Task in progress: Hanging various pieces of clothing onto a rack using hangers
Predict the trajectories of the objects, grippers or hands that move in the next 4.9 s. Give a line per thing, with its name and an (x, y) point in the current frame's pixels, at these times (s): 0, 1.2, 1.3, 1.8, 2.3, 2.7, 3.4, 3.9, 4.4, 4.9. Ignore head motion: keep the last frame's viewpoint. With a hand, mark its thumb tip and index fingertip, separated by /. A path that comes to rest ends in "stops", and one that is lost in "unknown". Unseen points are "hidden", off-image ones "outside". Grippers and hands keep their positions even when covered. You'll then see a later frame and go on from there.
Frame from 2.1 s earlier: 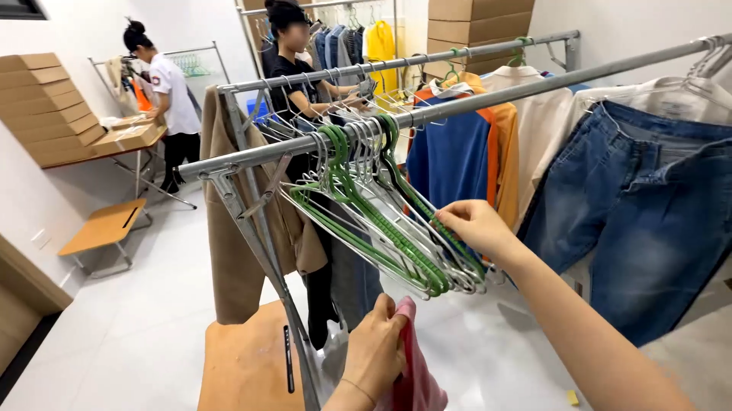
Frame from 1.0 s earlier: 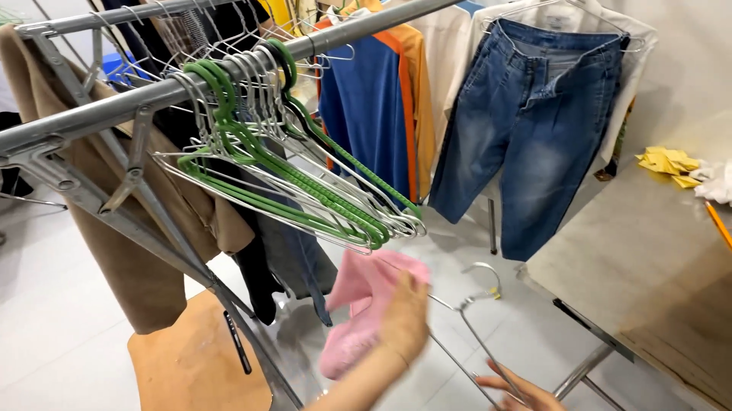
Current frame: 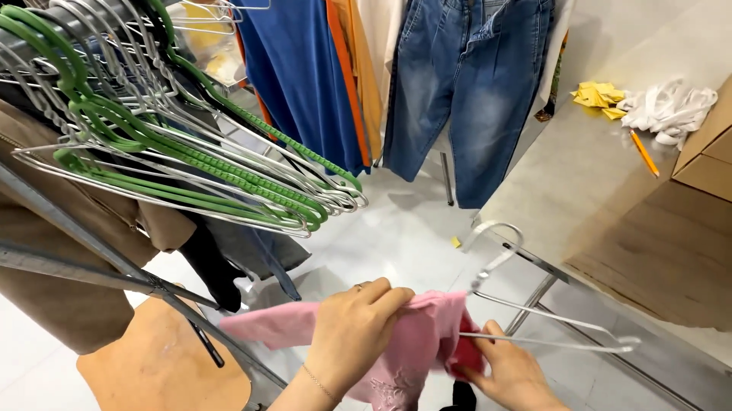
pink embroidered T-shirt: (395, 348) (489, 154) (482, 120) (444, 49) (440, 61) (434, 53) stops
white wire hanger: (503, 314) (505, 41) outside outside outside stops
left hand: (400, 300)/(401, 303) (366, 216)/(330, 191) (369, 206)/(335, 180) (358, 173)/(337, 156) (375, 196)/(365, 182) (417, 199)/(417, 187) outside outside outside outside
right hand: (456, 365)/(473, 353) (606, 76)/(601, 69) (599, 35)/(594, 32) outside (511, 39)/outside (559, 154)/(553, 150) outside outside outside outside

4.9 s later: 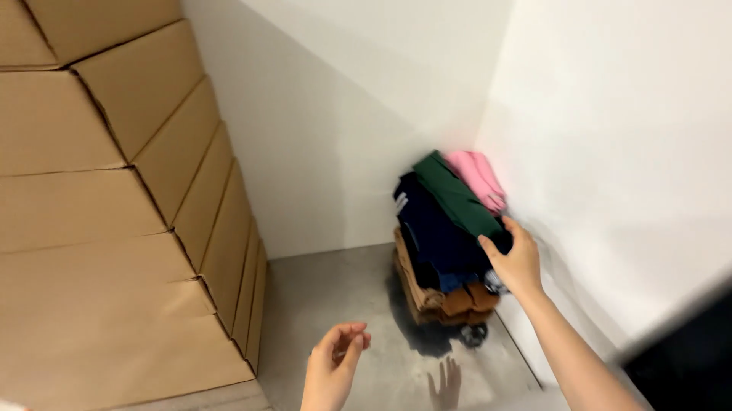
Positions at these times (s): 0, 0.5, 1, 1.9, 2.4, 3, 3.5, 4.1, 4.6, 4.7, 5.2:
dark green top: (457, 200) (448, 197) outside hidden hidden hidden hidden hidden hidden hidden hidden
left hand: (357, 337)/(365, 330) (274, 382)/(280, 370) outside unknown
right hand: (482, 238)/(503, 220) (458, 201)/(460, 188) outside/(198, 410) unknown

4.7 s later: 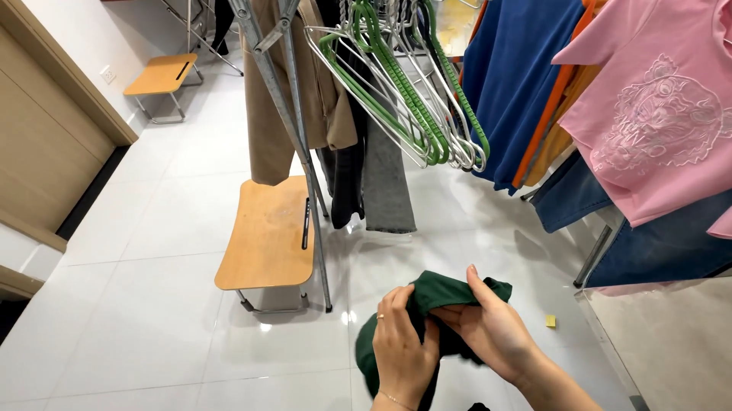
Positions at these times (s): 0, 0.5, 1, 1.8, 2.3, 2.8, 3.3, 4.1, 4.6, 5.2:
dark green top: (435, 311) (464, 305) (461, 270) (389, 256) (401, 288) (451, 265) (452, 336) (466, 319) (468, 315) (450, 292)
green plastic hanger: (455, 86) (455, 86) (455, 86) (493, 101) (517, 191) (542, 286) (553, 317) (502, 269) hidden hidden
left hand: (424, 321)/(412, 289) (387, 284)/(402, 278) (362, 240)/(381, 192) (361, 227)/(378, 196) (374, 231)/(388, 205) (485, 294)/(493, 252) (453, 279)/(445, 273) (412, 265)/(425, 246) (476, 255)/(483, 263) (430, 232)/(418, 249)
right hand: (469, 267)/(423, 288) (529, 234)/(491, 251) (517, 235)/(510, 272) (513, 136)/(514, 147) unknown

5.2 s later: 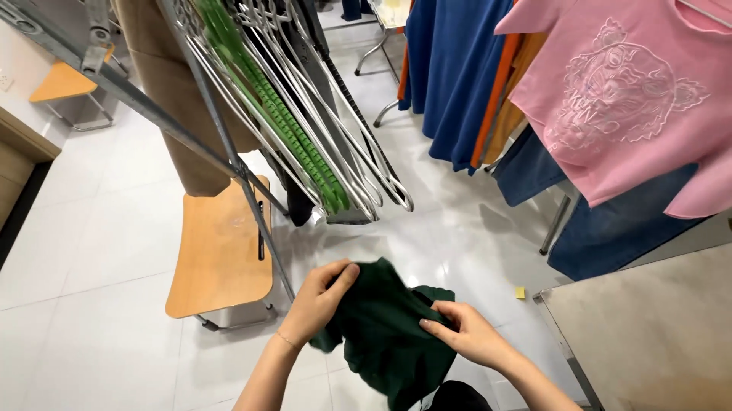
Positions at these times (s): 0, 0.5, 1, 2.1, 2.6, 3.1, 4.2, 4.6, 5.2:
dark green top: (389, 331) (378, 352) (322, 406) (406, 410) (427, 361) (469, 316) (608, 118) stops
green plastic hanger: hidden (448, 342) (385, 403) (433, 374) (426, 291) (508, 228) outside stops
left hand: (358, 268)/(346, 290) (386, 291)/(388, 302) (326, 340)/(329, 349) (317, 357)/(287, 369) (315, 327)/(291, 338) (404, 238)/(396, 227) (476, 183)/(460, 149) (517, 229)/(509, 188) outside
right hand: (422, 322)/(439, 334) (407, 362)/(420, 368) (400, 370)/(398, 368) (524, 329)/(505, 267) (607, 320)/(601, 314) (569, 267)/(560, 270) (731, 71)/outside outside unknown

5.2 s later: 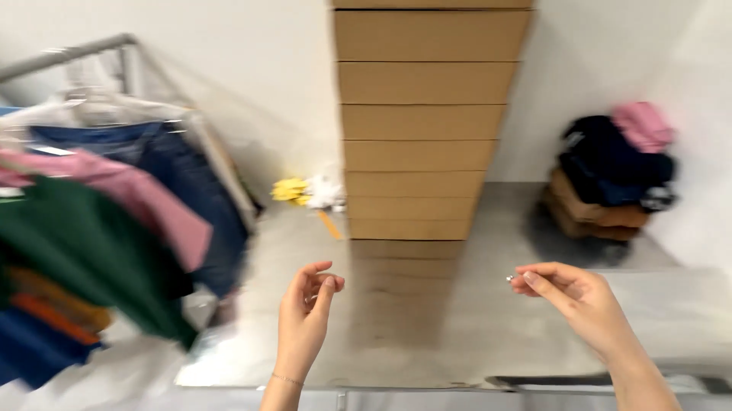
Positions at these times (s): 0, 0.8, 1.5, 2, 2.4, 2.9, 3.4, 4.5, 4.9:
pink lace-trimmed top: (643, 124) (643, 124) (643, 124) (635, 123) (624, 142) (438, 287) outside outside outside
left hand: (329, 281)/(332, 270) (538, 235)/(543, 235) (552, 172)/(555, 174) (535, 158)/(533, 159) (529, 178)/(523, 177) (414, 314)/(420, 304) outside outside outside
right hand: (530, 277)/(518, 273) (706, 267)/(687, 267) (668, 145)/(691, 134) (631, 143)/(653, 135) (639, 161)/(635, 152) (469, 308)/(451, 273) outside outside outside

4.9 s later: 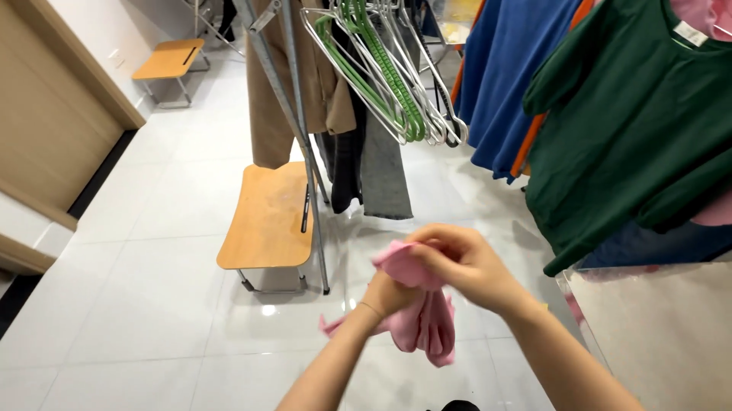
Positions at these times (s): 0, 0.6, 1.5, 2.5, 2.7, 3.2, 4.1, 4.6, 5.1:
pink lace-trimmed top: (414, 299) (330, 269) (314, 310) (399, 301) (417, 280) (379, 209) (329, 258) (324, 269) (320, 287)
black plastic hanger: (428, 56) (428, 56) (428, 56) (428, 56) (428, 56) (428, 56) (482, 236) (405, 278) (423, 276)
left hand: (453, 268)/(434, 244) (270, 190)/(299, 195) (326, 229)/(323, 254) (387, 246)/(385, 250) (385, 229)/(384, 243) (333, 155)/(345, 148) (301, 204)/(315, 163) (332, 272)/(335, 221) (318, 241)/(311, 240)
right hand: (423, 243)/(406, 236) (403, 296)/(388, 291) (358, 272)/(348, 271) (409, 258)/(402, 253) (456, 265)/(442, 252) (482, 121)/(470, 120) (509, 262)/(498, 239) (456, 345)/(435, 312) (499, 334)/(469, 307)

